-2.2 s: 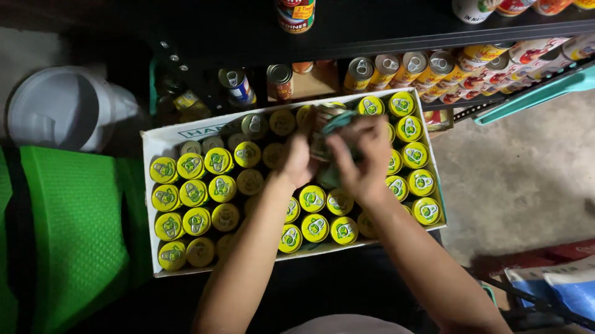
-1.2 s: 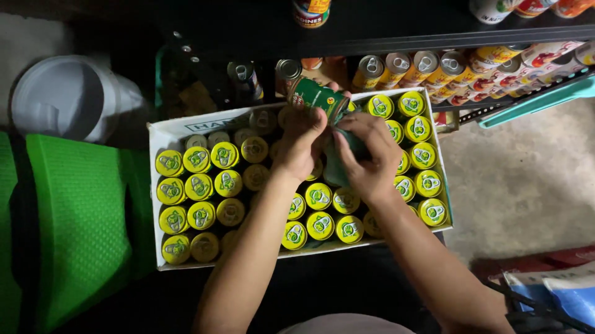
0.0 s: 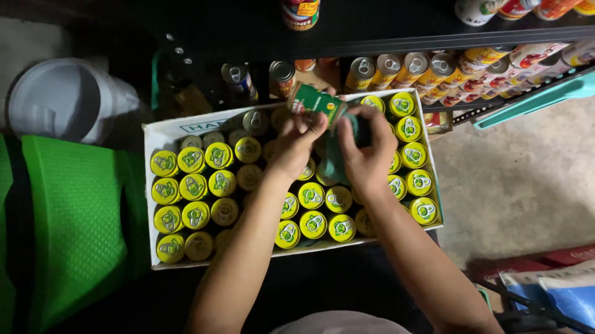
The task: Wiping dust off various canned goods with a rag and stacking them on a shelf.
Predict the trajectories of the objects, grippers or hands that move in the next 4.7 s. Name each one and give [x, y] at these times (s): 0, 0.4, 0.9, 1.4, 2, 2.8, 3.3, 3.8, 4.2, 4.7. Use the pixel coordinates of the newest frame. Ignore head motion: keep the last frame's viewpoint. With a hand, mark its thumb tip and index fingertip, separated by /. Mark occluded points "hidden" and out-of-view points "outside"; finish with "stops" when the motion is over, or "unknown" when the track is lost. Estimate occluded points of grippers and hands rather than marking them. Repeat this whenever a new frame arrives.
teal rag: [340, 148] [336, 154] [335, 153] [334, 149] [328, 155] [333, 145] [326, 148] [329, 149] [332, 158] [329, 172]
green Young's Town sardine can: [317, 104] [297, 100] [319, 116] [319, 115] [323, 113] [322, 118] [317, 120] [321, 115] [321, 108] [315, 99]
left hand: [325, 121]/[324, 93] [324, 111]/[300, 76] [334, 112]/[342, 98] [331, 111]/[344, 96] [326, 112]/[330, 95] [333, 115]/[340, 100] [340, 119]/[337, 102] [315, 115]/[334, 94] [332, 110]/[321, 78] [326, 113]/[301, 82]
right hand: [339, 119]/[346, 113] [337, 131]/[343, 124] [334, 130]/[335, 126] [336, 126]/[334, 119] [318, 136]/[324, 132] [331, 127]/[337, 117] [321, 138]/[326, 132] [331, 122]/[335, 116] [346, 123]/[341, 121] [325, 135]/[333, 102]

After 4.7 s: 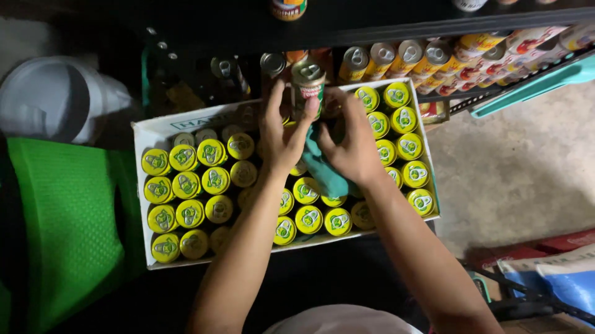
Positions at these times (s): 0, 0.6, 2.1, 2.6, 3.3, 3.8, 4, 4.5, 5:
teal rag: [324, 167] [323, 157] [323, 157] [323, 157] [316, 129] [306, 133] [303, 134] [303, 133] [322, 136]
green Young's Town sardine can: [308, 90] [344, 93] outside outside stops
green Young's Town sardine can: [206, 136] hidden hidden hidden hidden hidden hidden [188, 121] [286, 110]
left hand: [320, 105]/[294, 76] [350, 108]/[329, 66] [375, 65]/[340, 15] [237, 121]/[252, 112] [195, 115]/[187, 110] [188, 104]/[189, 111] [183, 103]/[188, 108] [203, 126]/[176, 121] [266, 90]/[279, 62]
right hand: [319, 127]/[326, 94] [324, 111]/[340, 85] [344, 42]/outside [342, 85]/[338, 81] [281, 139]/[291, 132] [288, 139]/[286, 131] [288, 140]/[286, 132] [289, 139]/[296, 135] [311, 123]/[322, 106]

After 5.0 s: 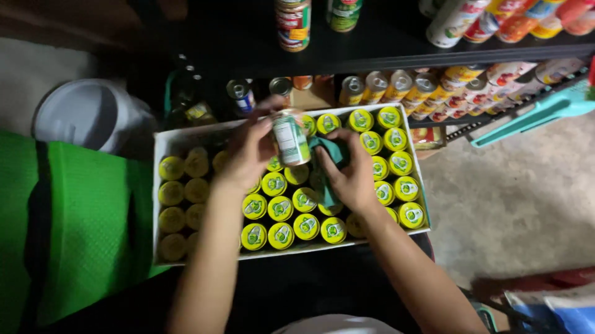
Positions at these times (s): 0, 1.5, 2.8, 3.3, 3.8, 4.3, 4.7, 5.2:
teal rag: [328, 165] [312, 148] [298, 178] [300, 179] [305, 173] [306, 175] [303, 182] [303, 182]
green Young's Town sardine can: [291, 138] [297, 143] [300, 135] [306, 131] [315, 131] [312, 133] [305, 133] [307, 135]
left hand: [272, 120]/[286, 95] [288, 122]/[303, 124] [286, 99]/[313, 124] [301, 110]/[314, 133] [315, 145]/[314, 137] [293, 117]/[320, 106] [282, 113]/[301, 154] [288, 126]/[320, 138]
right hand: [317, 152]/[327, 135] [296, 126]/[317, 122] [283, 170]/[302, 163] [281, 169]/[294, 158] [291, 161]/[306, 152] [290, 163]/[302, 149] [285, 172]/[291, 157] [282, 173]/[296, 157]

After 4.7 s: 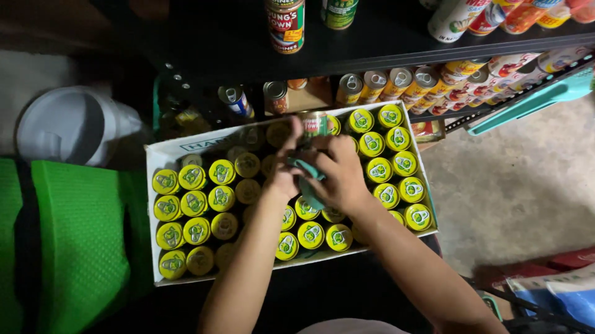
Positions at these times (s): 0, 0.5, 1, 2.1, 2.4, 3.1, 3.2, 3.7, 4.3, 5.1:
teal rag: [310, 178] [309, 179] [311, 179] [334, 153] [332, 155] [334, 158] [330, 159] [327, 165] [328, 159] [325, 175]
green Young's Town sardine can: [314, 131] [315, 132] [315, 131] [304, 117] [309, 121] [304, 129] [312, 133] [312, 133] [305, 132] [295, 122]
left hand: [291, 111]/[311, 152] [296, 123]/[328, 135] [290, 123]/[321, 118] [305, 124]/[299, 129] [316, 128]/[301, 125] [307, 136]/[314, 110] [307, 135]/[327, 114] [313, 136]/[329, 118] [304, 129]/[321, 115] [305, 126]/[293, 103]
right hand: [295, 171]/[301, 156] [292, 172]/[306, 156] [295, 169]/[308, 154] [332, 132]/[342, 127] [336, 131]/[344, 126] [337, 135]/[344, 131] [328, 136]/[337, 132] [319, 147]/[326, 143] [328, 139]/[335, 135] [316, 144]/[320, 127]

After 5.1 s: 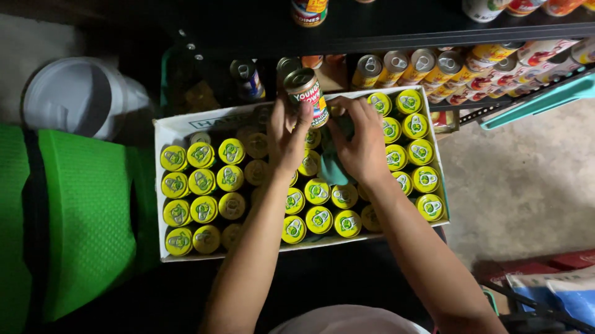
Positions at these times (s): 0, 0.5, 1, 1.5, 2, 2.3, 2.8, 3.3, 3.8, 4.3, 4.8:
teal rag: [335, 156] [340, 145] [365, 179] [365, 179] [365, 179] [365, 179] [365, 179] [365, 179] [344, 106] [343, 103] [350, 102]
green Young's Town sardine can: [307, 97] [319, 97] [396, 66] outside outside outside outside outside outside hidden hidden
left hand: [317, 103]/[304, 77] [323, 100]/[305, 69] [369, 108]/[372, 70] unknown
right hand: [326, 122]/[332, 104] [330, 122]/[342, 89] [371, 96]/[406, 48] outside outside outside outside outside [294, 123]/[305, 124] [296, 119]/[303, 122] [302, 115]/[307, 115]

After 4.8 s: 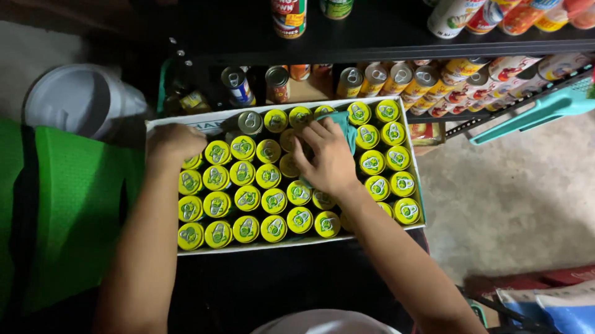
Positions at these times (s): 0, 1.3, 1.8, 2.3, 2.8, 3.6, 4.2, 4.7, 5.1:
teal rag: [338, 133] [317, 158] [329, 131] [327, 135] [319, 140] [322, 149] [322, 139] [322, 141] [324, 147]
green Young's Town sardine can: [189, 144] [289, 140] [314, 113] [318, 138] [307, 134] [316, 133] [311, 133] [310, 132] [314, 135]
left hand: [207, 134]/[193, 135] [272, 162]/[276, 149] [322, 112]/[312, 86] [320, 121]/[329, 116] [299, 107]/[315, 110] [309, 110]/[317, 112] [309, 104]/[321, 111] [304, 103]/[320, 106] [309, 102]/[327, 108]
right hand: [292, 142]/[297, 143] [318, 139]/[314, 127] [331, 114]/[347, 104] [328, 116]/[336, 115] [319, 124]/[334, 130] [318, 131]/[327, 132] [331, 114]/[335, 121] [329, 116]/[336, 122] [330, 119]/[337, 122]

